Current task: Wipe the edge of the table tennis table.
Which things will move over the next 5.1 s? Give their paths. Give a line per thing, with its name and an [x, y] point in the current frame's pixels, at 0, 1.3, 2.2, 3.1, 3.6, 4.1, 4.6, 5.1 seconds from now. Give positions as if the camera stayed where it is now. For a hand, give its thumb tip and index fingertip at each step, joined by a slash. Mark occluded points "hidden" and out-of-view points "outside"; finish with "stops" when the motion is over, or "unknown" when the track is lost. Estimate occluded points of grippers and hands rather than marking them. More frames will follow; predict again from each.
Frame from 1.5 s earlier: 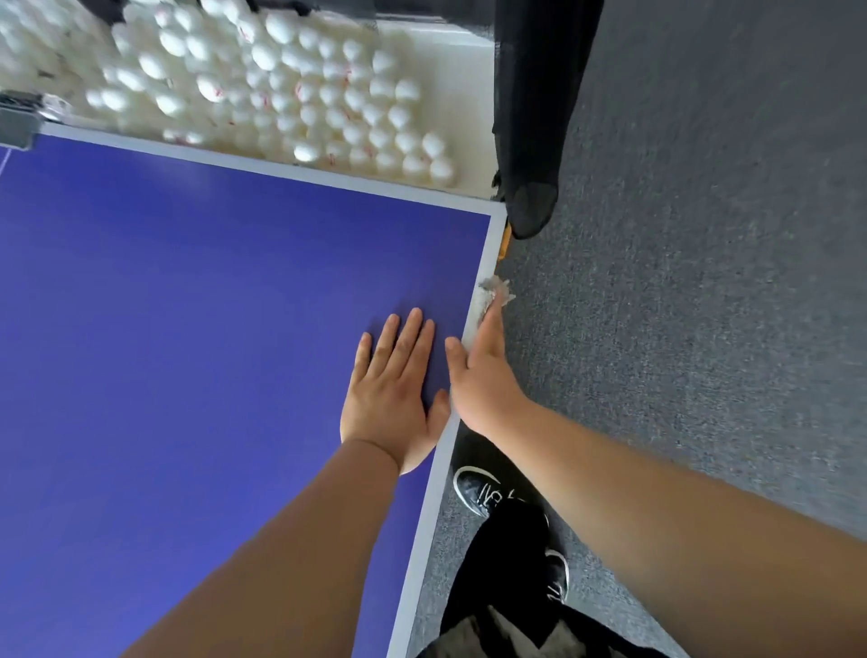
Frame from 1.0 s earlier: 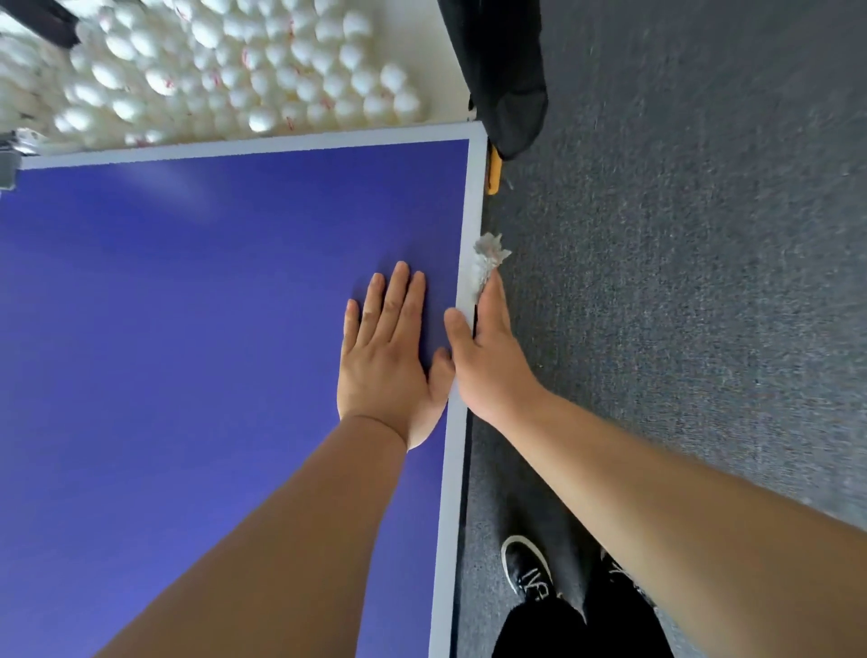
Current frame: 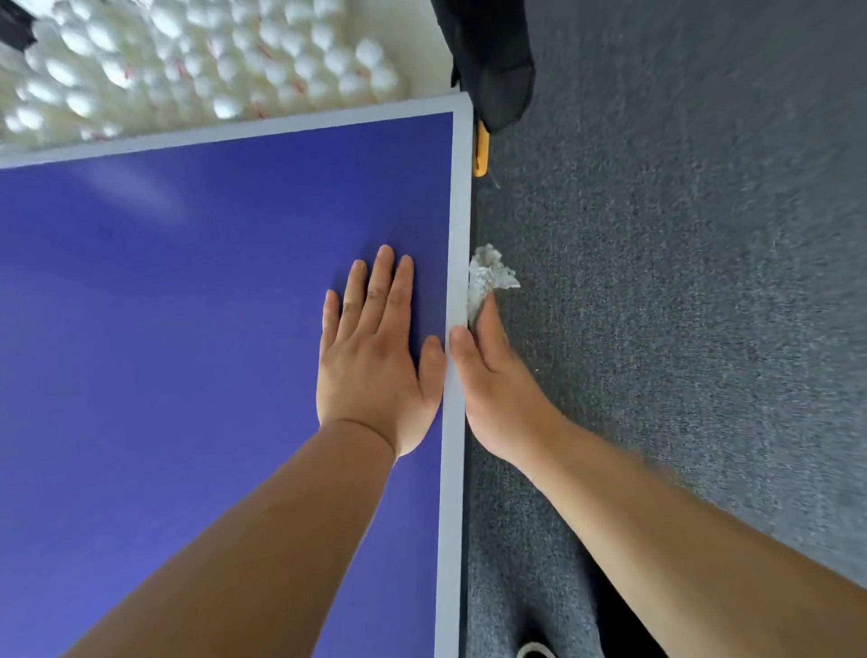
small gray cleaning cloth: [484, 279] [456, 265] [450, 385] [447, 524] [455, 540] [446, 641] [446, 618] outside
left hand: [424, 335]/[398, 260] [405, 335]/[396, 260] [390, 534]/[375, 451] [378, 550]/[372, 455] [387, 534]/[375, 459] outside/[372, 619] outside/[371, 619] outside/[373, 625]
right hand: [450, 325]/[475, 279] [440, 264]/[480, 215] [437, 381]/[478, 332] [422, 538]/[467, 460] [431, 559]/[471, 487] [429, 648]/[473, 576] [436, 627]/[472, 562] outside/[473, 616]

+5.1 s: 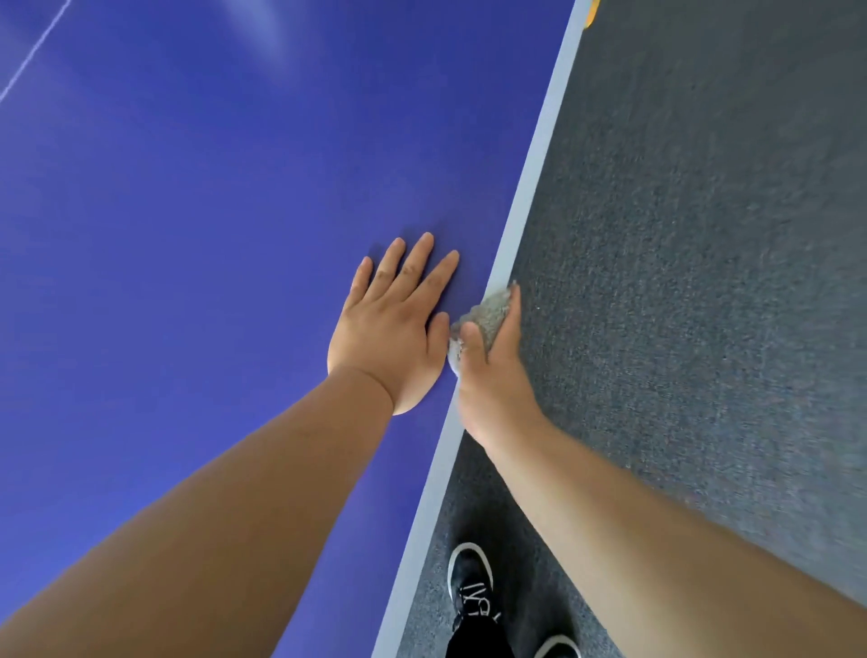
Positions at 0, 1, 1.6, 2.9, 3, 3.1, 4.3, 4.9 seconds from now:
small gray cleaning cloth: [481, 322] [475, 336] [433, 452] [408, 508] [388, 588] [387, 590] [414, 500] [382, 601]
left hand: [439, 307]/[446, 250] [429, 301]/[434, 243] [323, 591]/[315, 511] [325, 593]/[315, 507] [325, 591]/[315, 506] [322, 591]/[314, 506] [311, 602]/[314, 507] outside
right hand: [470, 320]/[516, 280] [470, 339]/[511, 302] [420, 455]/[480, 404] [388, 522]/[444, 456] [361, 601]/[414, 526] [362, 603]/[419, 527] [400, 511]/[443, 448] [365, 628]/[409, 555]

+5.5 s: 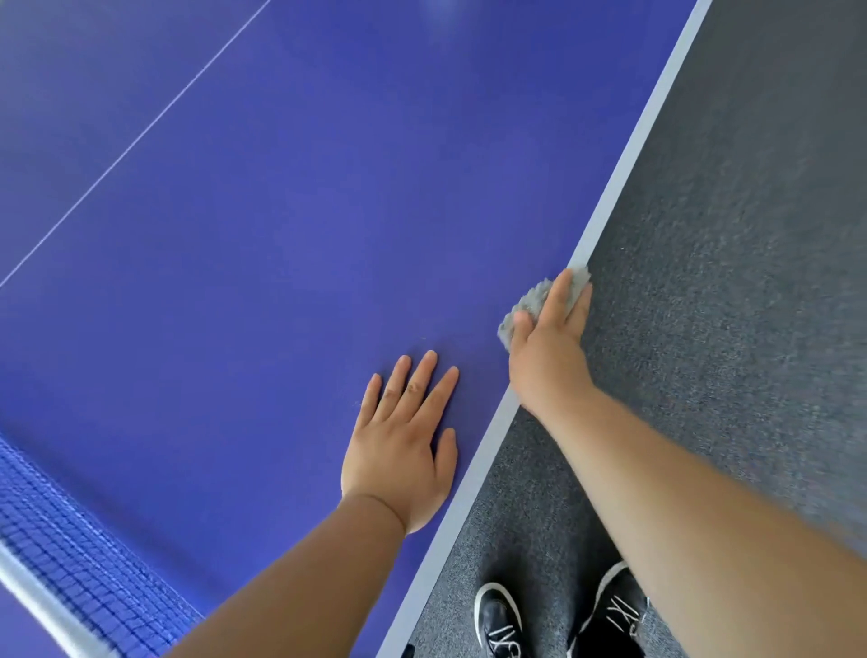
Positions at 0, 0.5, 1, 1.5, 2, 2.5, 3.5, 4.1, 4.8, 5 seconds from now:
small gray cleaning cloth: [539, 305] [529, 328] [515, 360] [505, 382] [503, 393] [421, 556] [402, 634] outside outside outside
left hand: [445, 428]/[447, 374] [441, 424]/[441, 371] [440, 423]/[438, 364] [436, 420]/[437, 364] [436, 418]/[439, 365] [429, 431]/[443, 377] [373, 569]/[355, 485] outside/[320, 595] outside outside
right hand: [521, 311]/[570, 271] [512, 333]/[562, 290] [501, 361]/[551, 318] [491, 386]/[534, 340] [488, 398]/[528, 351] [411, 562]/[479, 505] [384, 657]/[451, 567] outside outside outside

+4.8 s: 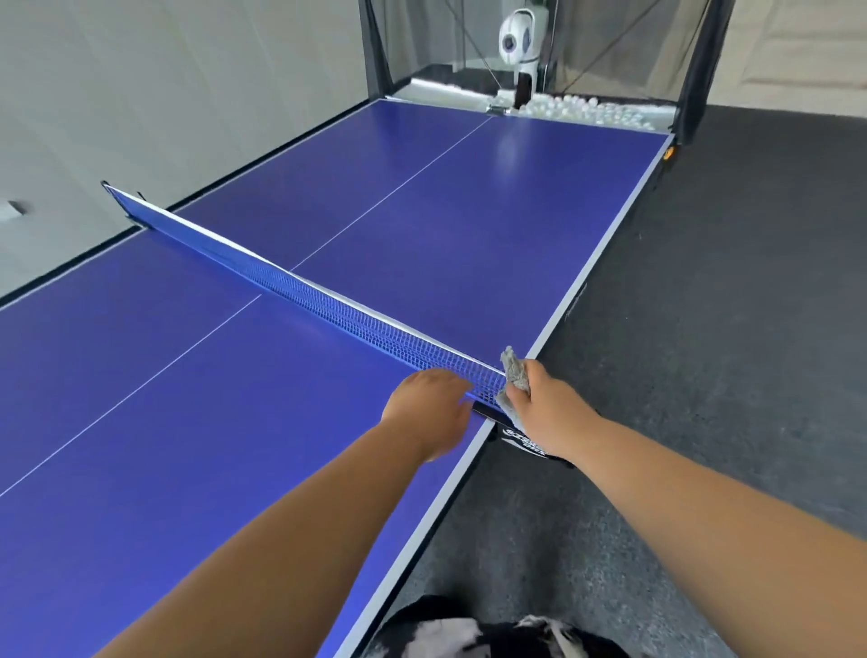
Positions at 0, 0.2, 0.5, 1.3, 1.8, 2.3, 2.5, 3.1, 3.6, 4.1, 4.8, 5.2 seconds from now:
small gray cleaning cloth: [515, 381] [509, 402] [483, 458] [479, 429] [471, 437] [463, 450] [454, 464] [469, 441] [459, 459] [421, 513] [416, 523] [401, 545]
left hand: [465, 398]/[462, 389] [442, 418]/[439, 410] [407, 460]/[411, 444] [428, 467]/[435, 434] [424, 465]/[435, 433] [423, 465]/[434, 434] [424, 465]/[435, 434] [423, 466]/[435, 434] [423, 465]/[435, 434] [357, 553]/[378, 513] [354, 564]/[374, 523] [353, 563]/[374, 521]
right hand: [509, 384]/[517, 381] [505, 404]/[514, 392] [476, 447]/[492, 441] [471, 430]/[488, 434] [460, 441]/[489, 423] [452, 453]/[469, 430] [443, 466]/[464, 438] [459, 445]/[489, 423] [450, 464]/[476, 441] [412, 521]/[436, 490] [407, 530]/[433, 499] [391, 551]/[417, 520]

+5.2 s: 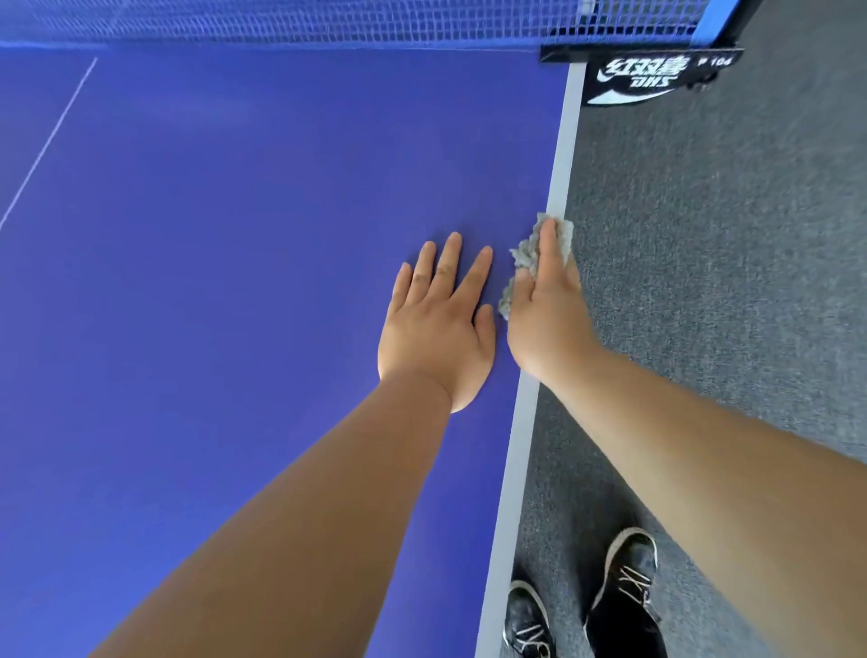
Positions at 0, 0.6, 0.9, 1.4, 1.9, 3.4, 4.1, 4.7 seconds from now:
small gray cleaning cloth: [534, 259] [535, 264] [517, 351] [516, 355] [505, 448] [500, 467] [478, 564] [482, 531]
left hand: [480, 302]/[479, 248] [480, 302]/[477, 247] [466, 301]/[475, 251] [449, 436]/[453, 372] [449, 440]/[455, 373] [448, 437]/[455, 370] [446, 429]/[453, 369] [443, 426]/[452, 369]
right hand: [524, 271]/[545, 217] [526, 275]/[557, 223] [510, 366]/[535, 306] [511, 366]/[536, 308] [492, 465]/[522, 401] [488, 479]/[514, 418] [466, 575]/[497, 506] [473, 550]/[508, 490]

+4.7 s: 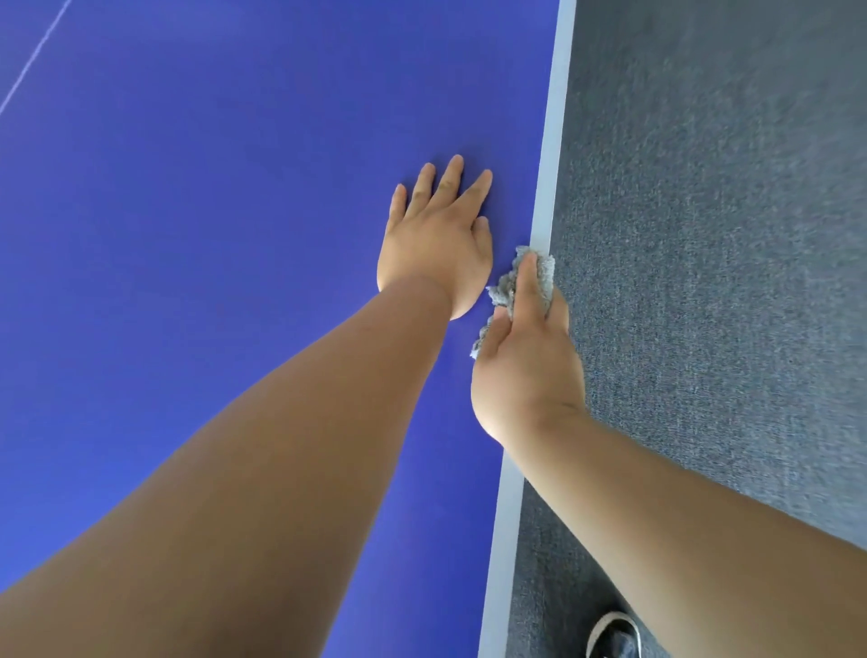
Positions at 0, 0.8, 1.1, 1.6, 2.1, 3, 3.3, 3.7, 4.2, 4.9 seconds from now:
small gray cleaning cloth: [512, 294] [521, 257] [500, 379] [490, 450] [488, 497] [495, 450] [498, 409] outside outside outside
left hand: [470, 216]/[475, 171] [432, 438]/[430, 368] [433, 436]/[430, 364] [429, 432]/[430, 363] [429, 432]/[430, 364] [431, 432]/[431, 364] [427, 433]/[430, 364] [422, 519]/[433, 442] outside/[417, 625] outside/[417, 627]
right hand: [504, 312]/[535, 252] [514, 275]/[530, 216] [486, 389]/[517, 321] [470, 464]/[505, 390] [463, 516]/[503, 439] [475, 469]/[511, 394] [476, 423]/[507, 356] outside/[480, 593] outside/[480, 637] outside

